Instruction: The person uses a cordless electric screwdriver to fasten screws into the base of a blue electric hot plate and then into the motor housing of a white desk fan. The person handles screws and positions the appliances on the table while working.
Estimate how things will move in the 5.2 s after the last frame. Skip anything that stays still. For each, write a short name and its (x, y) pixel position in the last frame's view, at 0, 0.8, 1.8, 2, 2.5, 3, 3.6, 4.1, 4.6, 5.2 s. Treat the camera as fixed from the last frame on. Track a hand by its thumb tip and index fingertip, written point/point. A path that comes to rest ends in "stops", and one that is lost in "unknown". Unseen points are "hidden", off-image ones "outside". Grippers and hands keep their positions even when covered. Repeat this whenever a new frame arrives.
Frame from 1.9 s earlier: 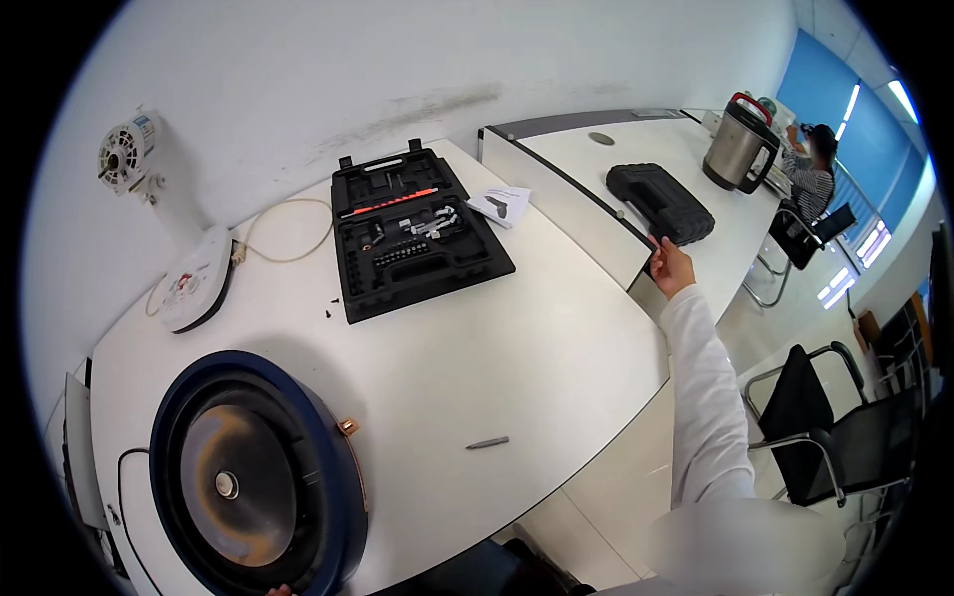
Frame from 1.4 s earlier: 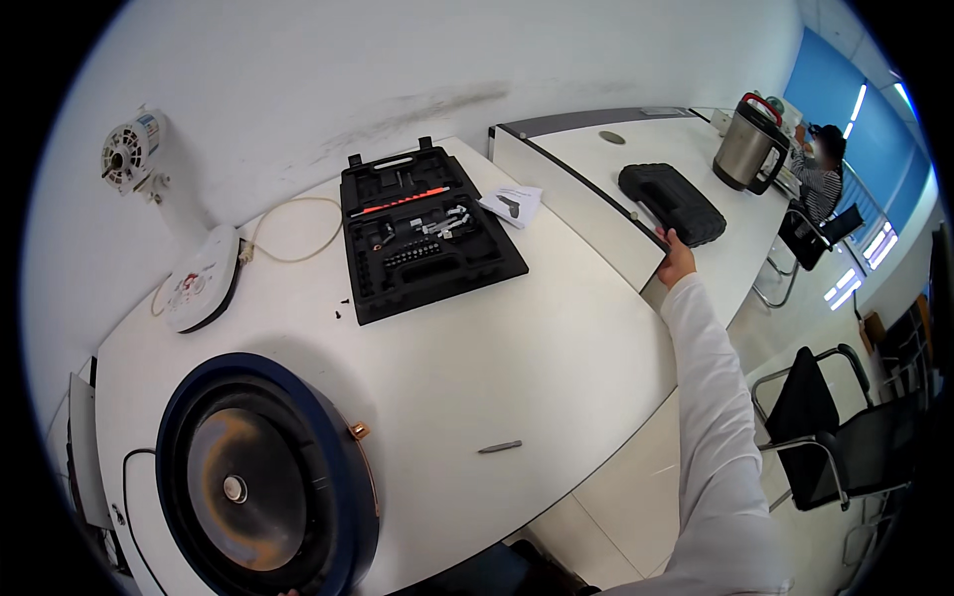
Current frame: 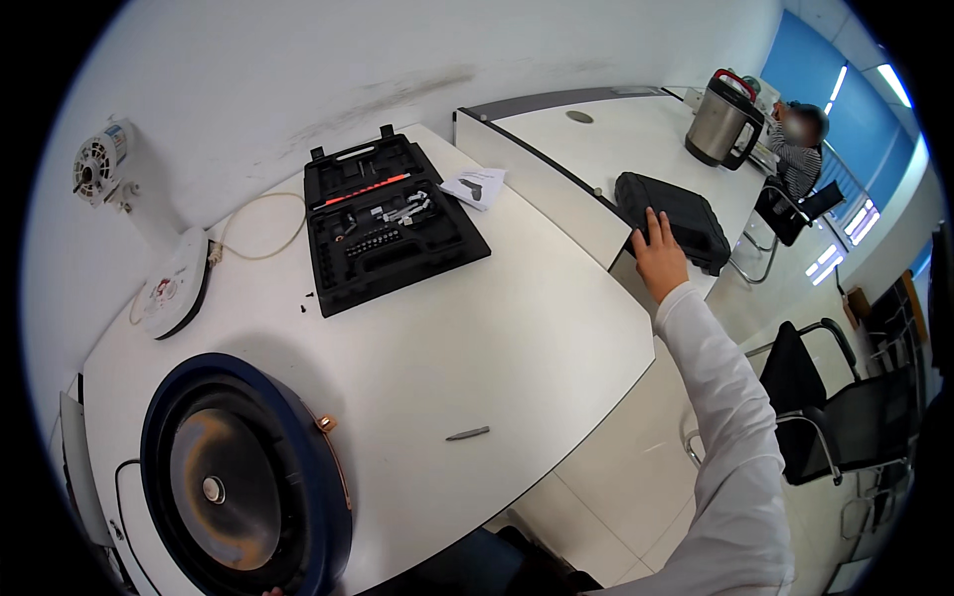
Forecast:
black cordless screwdriver with red buttons: hidden hidden (684, 217) (692, 215) (702, 194) (742, 325) (676, 492) (680, 519) (643, 560) (610, 577)
long metal screwdriver bit: (468, 434) (468, 434) (468, 434) (468, 434) (468, 434) (468, 434) (479, 419) (474, 555) outside outside
left hand: outside/(279, 594) outside/(283, 594) outside outside/(286, 595) outside outside/(288, 589) (469, 414)/(468, 402) (462, 549)/(464, 540) outside outside
right hand: (646, 253)/(635, 230) (672, 249)/(677, 230) (673, 232)/(691, 205) (684, 240)/(704, 208) (712, 190)/(709, 196) (751, 372)/(729, 349) (689, 538)/(661, 509) (695, 576)/(681, 523) outside/(644, 555) outside/(622, 571)

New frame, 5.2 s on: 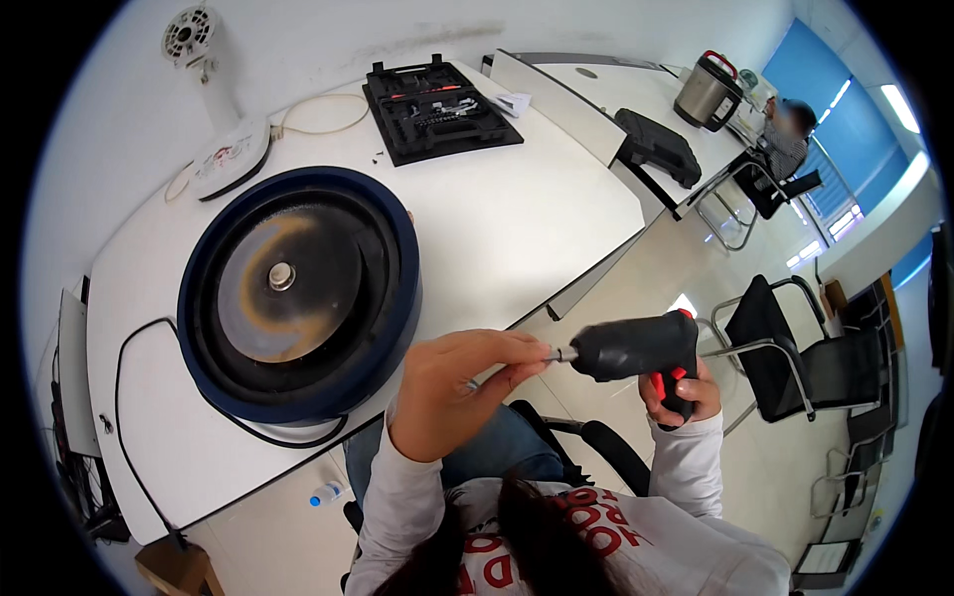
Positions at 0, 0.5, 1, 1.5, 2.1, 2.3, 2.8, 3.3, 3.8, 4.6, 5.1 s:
black cordless screwdriver with red buttons: (644, 347) (595, 323) (479, 273) (484, 267) (448, 257) (376, 264) (385, 262) (363, 273) (357, 276) (342, 281) (328, 301)
long metal screwdriver bit: (550, 356) (514, 320) (414, 312) (424, 315) (409, 319) (381, 325) (388, 327) (376, 330) (370, 334) (362, 336) (341, 344)
round blue electric hot plate: (297, 294) (297, 294) (307, 299) (307, 305) (308, 307) (306, 309) (307, 314) (307, 314) (306, 314) (306, 312) (305, 306)
left hand: (536, 368)/(538, 346) (469, 375)/(438, 330) (384, 391)/(352, 374) (383, 393)/(358, 376) (389, 396)/(358, 378) (381, 396)/(361, 375) stops
right hand: (689, 386)/(651, 347) (661, 349)/(612, 328) (585, 276)/(555, 242) (588, 273)/(557, 242) (573, 262)/(542, 181) (514, 256)/(476, 150) (508, 264)/(481, 147) (488, 277)/(457, 158) (487, 289)/(445, 167) (480, 282)/(426, 164) (473, 330)/(429, 228)

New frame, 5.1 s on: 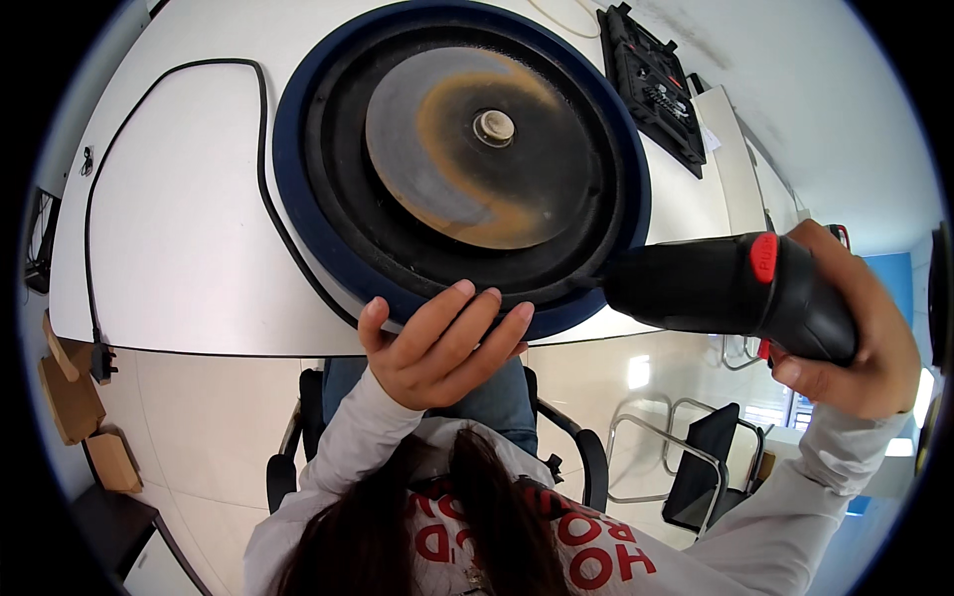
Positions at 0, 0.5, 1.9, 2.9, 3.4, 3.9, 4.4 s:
black cordless screwdriver with red buttons: (730, 286) (873, 307) (660, 220) stops
long metal screwdriver bit: (589, 282) (715, 227) hidden hidden hidden hidden hidden
round blue electric hot plate: (462, 167) (474, 161) (450, 178) (447, 176) stops
small black screw: hidden (609, 83) (609, 83) (597, 79) (589, 47) (581, 46) (574, 46)
left hand: (520, 336)/(521, 307) (505, 334)/(500, 304) (411, 396)/(376, 343) (411, 412)/(375, 362) (413, 418)/(383, 370) (421, 417)/(393, 370) (413, 414)/(399, 365)
right hand: (779, 395)/(764, 270) (853, 393)/(845, 305) (614, 105)/(620, 98) (599, 92)/(599, 89) (604, 100)/(598, 90) (593, 102)/(586, 78) (589, 103)/(581, 85)

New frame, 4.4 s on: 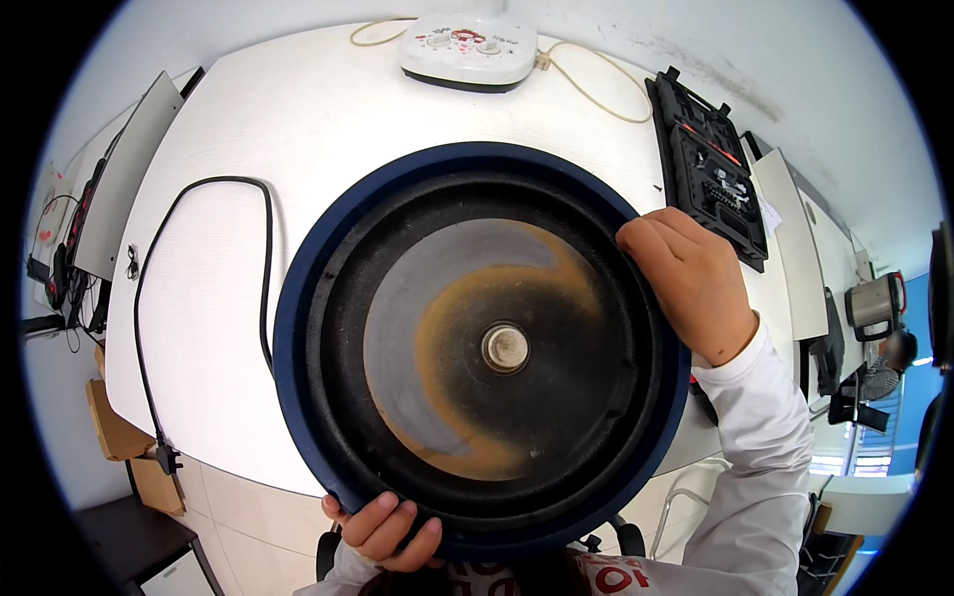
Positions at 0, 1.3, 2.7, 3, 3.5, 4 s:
black cordless screwdriver with red buttons: (701, 396) (701, 396) (698, 339) stops
long metal screwdriver bit: hidden hidden (714, 281) (725, 285) stops
left hand: (450, 559)/(439, 526) (451, 558)/(438, 515) (389, 518)/(396, 488) (485, 380)/(532, 341) (545, 204)/(549, 178) (584, 224)/(585, 209)
right hand: (642, 256)/(633, 237) (638, 239)/(647, 223) (685, 390)/(722, 332) (685, 383)/(725, 343) stops

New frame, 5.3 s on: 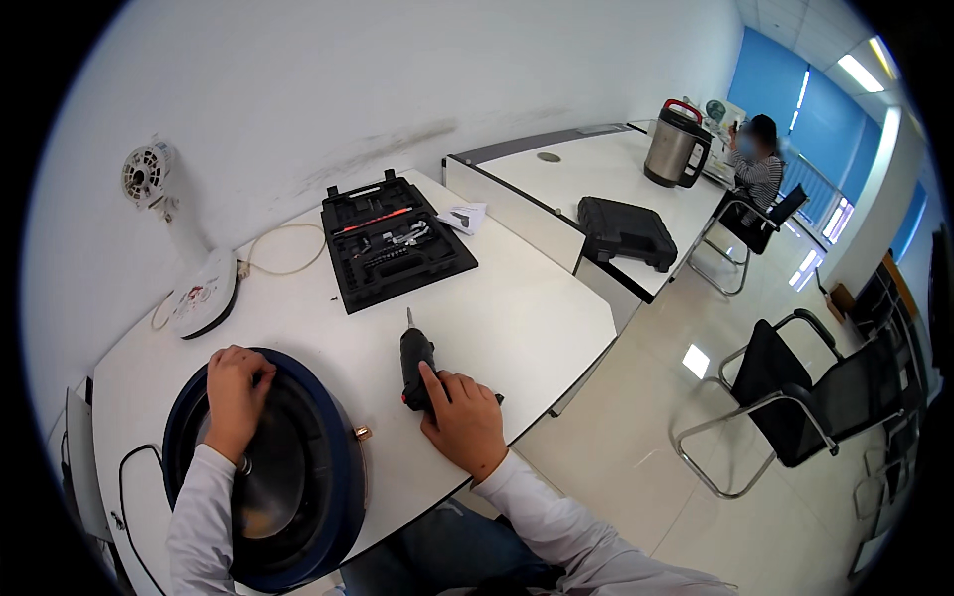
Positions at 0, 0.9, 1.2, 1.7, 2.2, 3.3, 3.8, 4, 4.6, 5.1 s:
black cordless screwdriver with red buttons: (416, 368) (418, 368) (414, 368) (425, 371) (399, 336) (310, 362) (313, 353) (313, 351) (282, 352) (254, 338)
long metal screwdriver bit: (410, 316) (411, 316) (405, 318) (406, 321) (336, 316) (274, 372) (277, 366) (277, 366) (266, 372) (264, 370)
left hand: (267, 377)/(265, 374) (272, 376)/(267, 369) (270, 378)/(263, 367) (233, 396)/(235, 346) (268, 396)/(274, 357) (272, 390)/(278, 361) stops
right hand: (433, 410)/(426, 363) (434, 410)/(429, 362) (434, 410)/(426, 362) (448, 398)/(435, 350) (432, 335)/(427, 324) (345, 346)/(348, 331) (351, 332)/(350, 325) (349, 326)/(350, 324) (311, 314)/(325, 311) (273, 287)/(304, 285)

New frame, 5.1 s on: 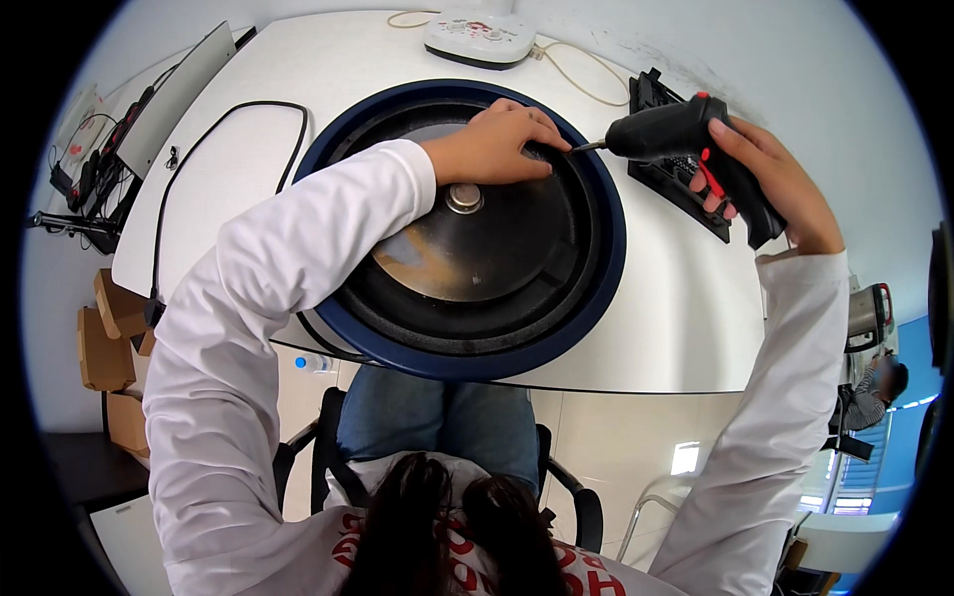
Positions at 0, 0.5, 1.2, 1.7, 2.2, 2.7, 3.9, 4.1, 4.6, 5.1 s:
black cordless screwdriver with red buttons: (680, 131) (658, 88) (657, 89) (658, 92) (650, 87) (648, 86) (632, 79) (638, 78) (623, 74) (620, 76)
right hand: (712, 118)/(695, 136) (672, 62)/(682, 92) (672, 63)/(681, 94) (671, 68)/(676, 90) (661, 63)/(672, 88) (660, 63)/(671, 87) (637, 51)/(658, 84) (649, 56)/(668, 88) (623, 50)/(652, 79) (624, 53)/(655, 81)

